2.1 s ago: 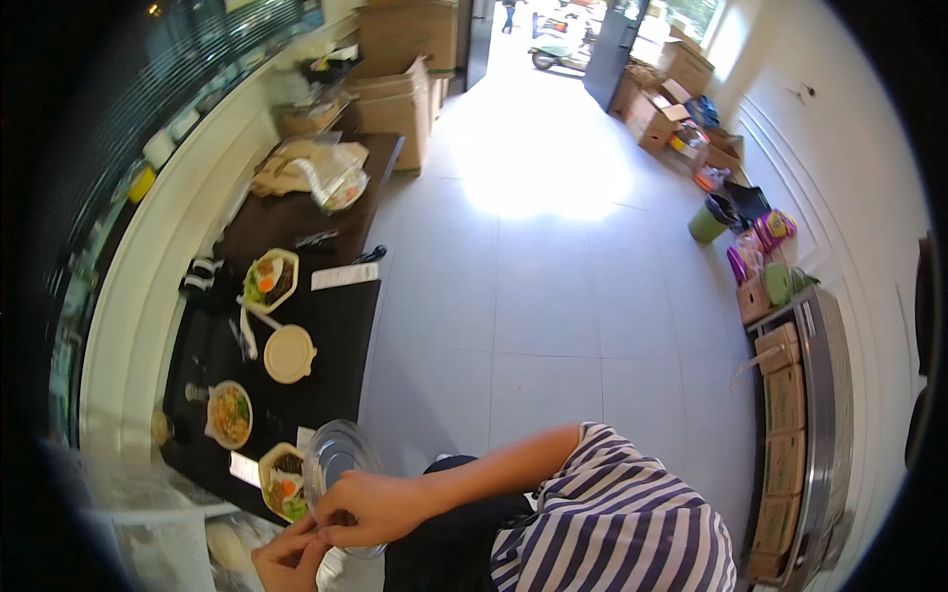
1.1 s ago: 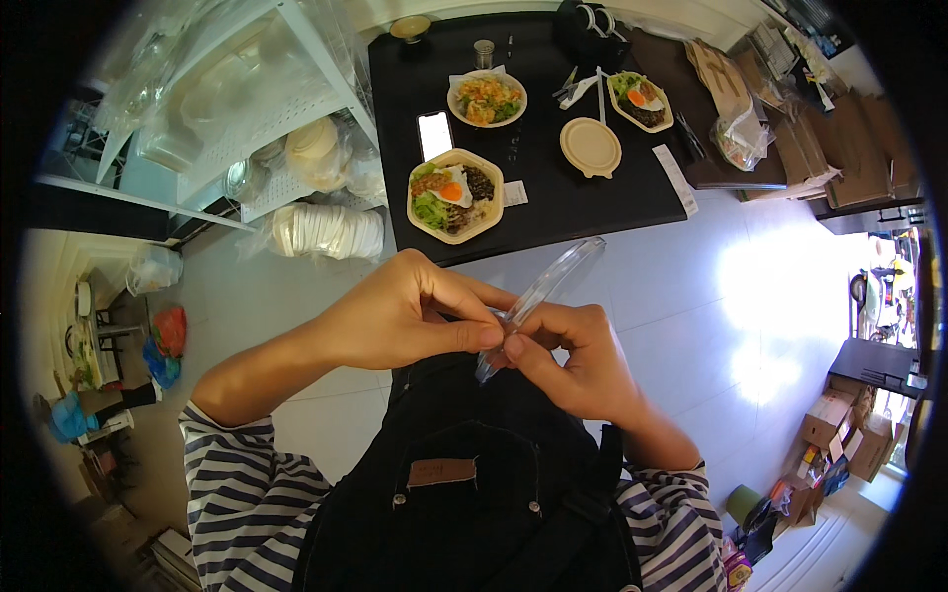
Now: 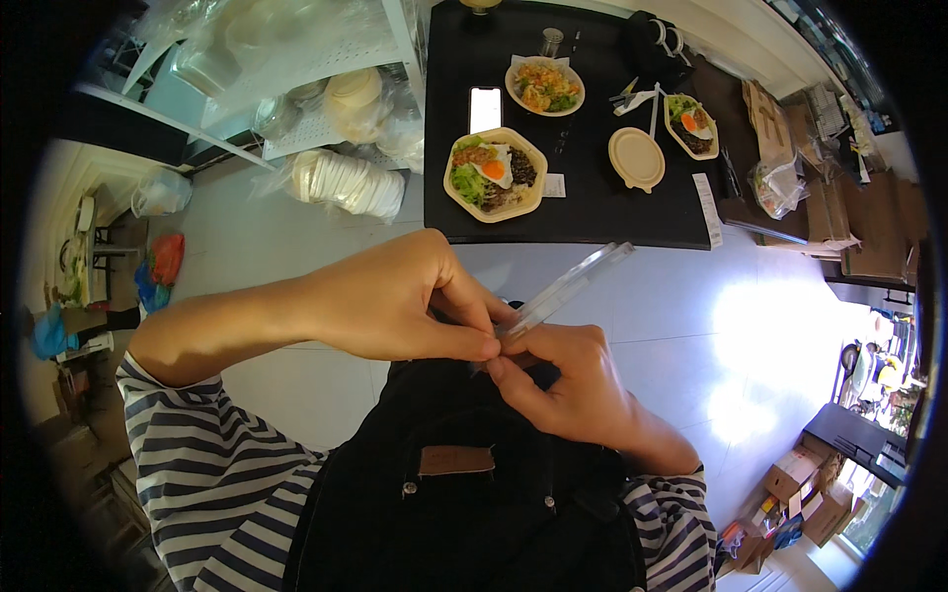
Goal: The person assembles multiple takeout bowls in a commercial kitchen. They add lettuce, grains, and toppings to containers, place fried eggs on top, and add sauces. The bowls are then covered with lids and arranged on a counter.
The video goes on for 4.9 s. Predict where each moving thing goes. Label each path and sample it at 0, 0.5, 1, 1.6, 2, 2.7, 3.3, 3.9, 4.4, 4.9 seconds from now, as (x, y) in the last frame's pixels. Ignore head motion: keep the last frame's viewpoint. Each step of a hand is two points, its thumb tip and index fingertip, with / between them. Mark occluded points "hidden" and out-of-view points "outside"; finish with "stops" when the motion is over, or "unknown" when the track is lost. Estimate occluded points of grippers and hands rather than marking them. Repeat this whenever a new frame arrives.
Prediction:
round clear plastic lid: (555, 297) (538, 309) (539, 304) (414, 196) (212, 204) (200, 202) (482, 71) (683, 170) (543, 87) (540, 80)
round clear plastic lid: (561, 302) (552, 316) (556, 307) (430, 193) (276, 131) hidden hidden hidden hidden hidden
left hand: (489, 350)/(486, 355) (466, 364)/(469, 366) (458, 375)/(461, 365) (389, 277)/(386, 262) (242, 211)/(230, 206) (177, 261)/(184, 259) (414, 111)/(415, 99) (632, 213)/(639, 200) (501, 71)/(500, 72) (507, 69)/(520, 52)
right hand: (496, 367)/(498, 357) (484, 378)/(485, 363) (479, 371)/(482, 352) (406, 268)/(416, 256) (277, 198)/(287, 192) outside (583, 41)/(562, 84) (715, 172)/(699, 175) (582, 73)/(576, 77) (570, 78)/(562, 66)

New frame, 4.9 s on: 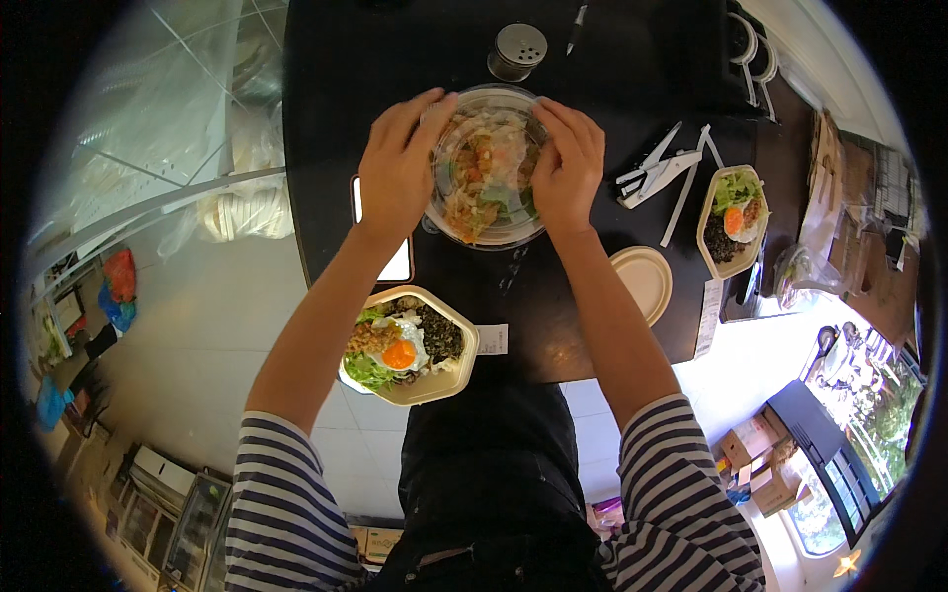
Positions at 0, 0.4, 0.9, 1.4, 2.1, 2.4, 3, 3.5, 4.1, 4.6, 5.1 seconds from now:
round clear plastic lid: (486, 167) (488, 167) (483, 166) (493, 171) (501, 153) stops
left hand: (425, 133)/(449, 99) (471, 195)/(477, 101) (443, 215)/(471, 102) (450, 219)/(480, 83) (461, 222)/(474, 98) (451, 287)/(443, 256) (123, 368)/(112, 357) (109, 202)/(84, 187) (141, 144)/(124, 127) (153, 140)/(133, 129) (107, 139)/(110, 131)
right hand: (552, 137)/(538, 113) (518, 143)/(525, 107) (506, 234)/(524, 137) (510, 213)/(515, 119) (501, 220)/(552, 150) (530, 270)/(538, 250) unknown

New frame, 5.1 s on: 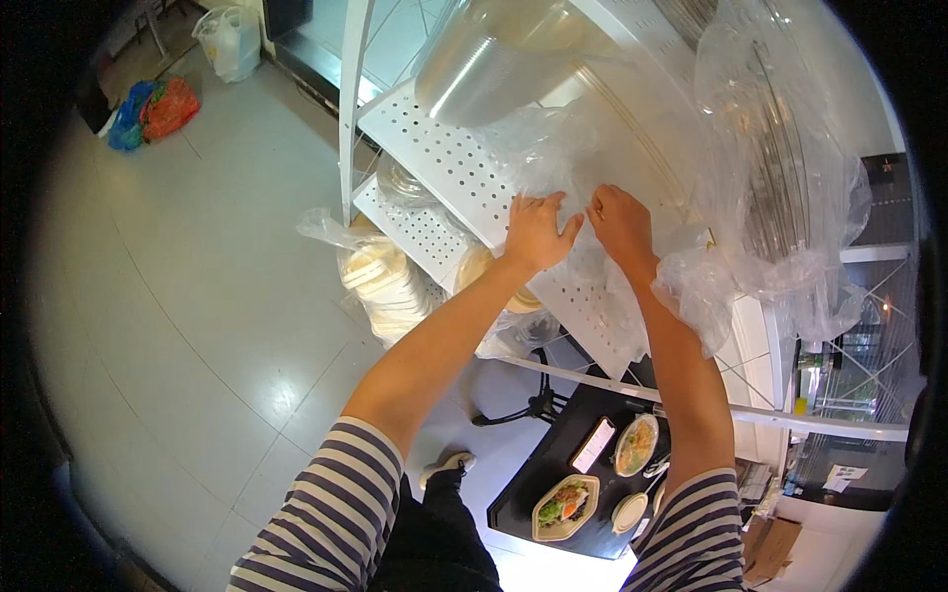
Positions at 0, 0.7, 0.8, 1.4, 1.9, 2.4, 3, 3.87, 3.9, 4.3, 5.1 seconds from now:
hexagonal clear plastic lid: hidden (532, 390) (541, 437) (647, 558) (666, 478) (661, 481) (643, 485) (645, 466) (646, 466) (647, 466) (660, 471)
left hand: (575, 223)/(559, 201) (480, 297)/(494, 303) (476, 382)/(485, 398) (665, 533)/(664, 527) (678, 455)/(675, 450) (667, 459)/(664, 454) (644, 464)/(640, 461) (647, 460)/(643, 457) (648, 460)/(644, 457) (640, 466)/(636, 461) (643, 473)/(639, 469)
right hand: (593, 208)/(601, 208) (553, 438)/(558, 437) (545, 493)/(551, 491) (661, 564)/(662, 558) (687, 474)/(683, 473) (676, 478)/(673, 477) (662, 463)/(659, 462) (663, 454)/(660, 457) (664, 453)/(660, 460) (664, 464)/(657, 462) (664, 488)/(661, 489)

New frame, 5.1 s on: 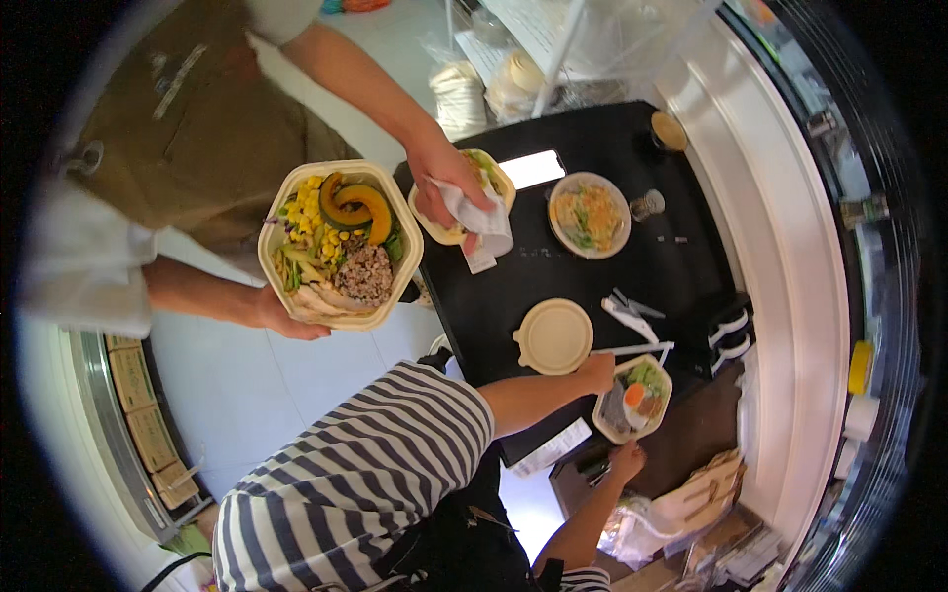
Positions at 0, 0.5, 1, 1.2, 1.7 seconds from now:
hexagonal clear plastic lid: (633, 400) (619, 397) (611, 397) (612, 393) (618, 386)
left hand: (605, 380)/(604, 372) (581, 404)/(574, 394) (580, 419)/(572, 414) (577, 415)/(573, 405) (577, 416)/(572, 404)
right hand: (629, 440)/(625, 444) (490, 333)/(493, 296) (605, 445)/(596, 444) (603, 439)/(596, 439) (602, 427)/(595, 428)

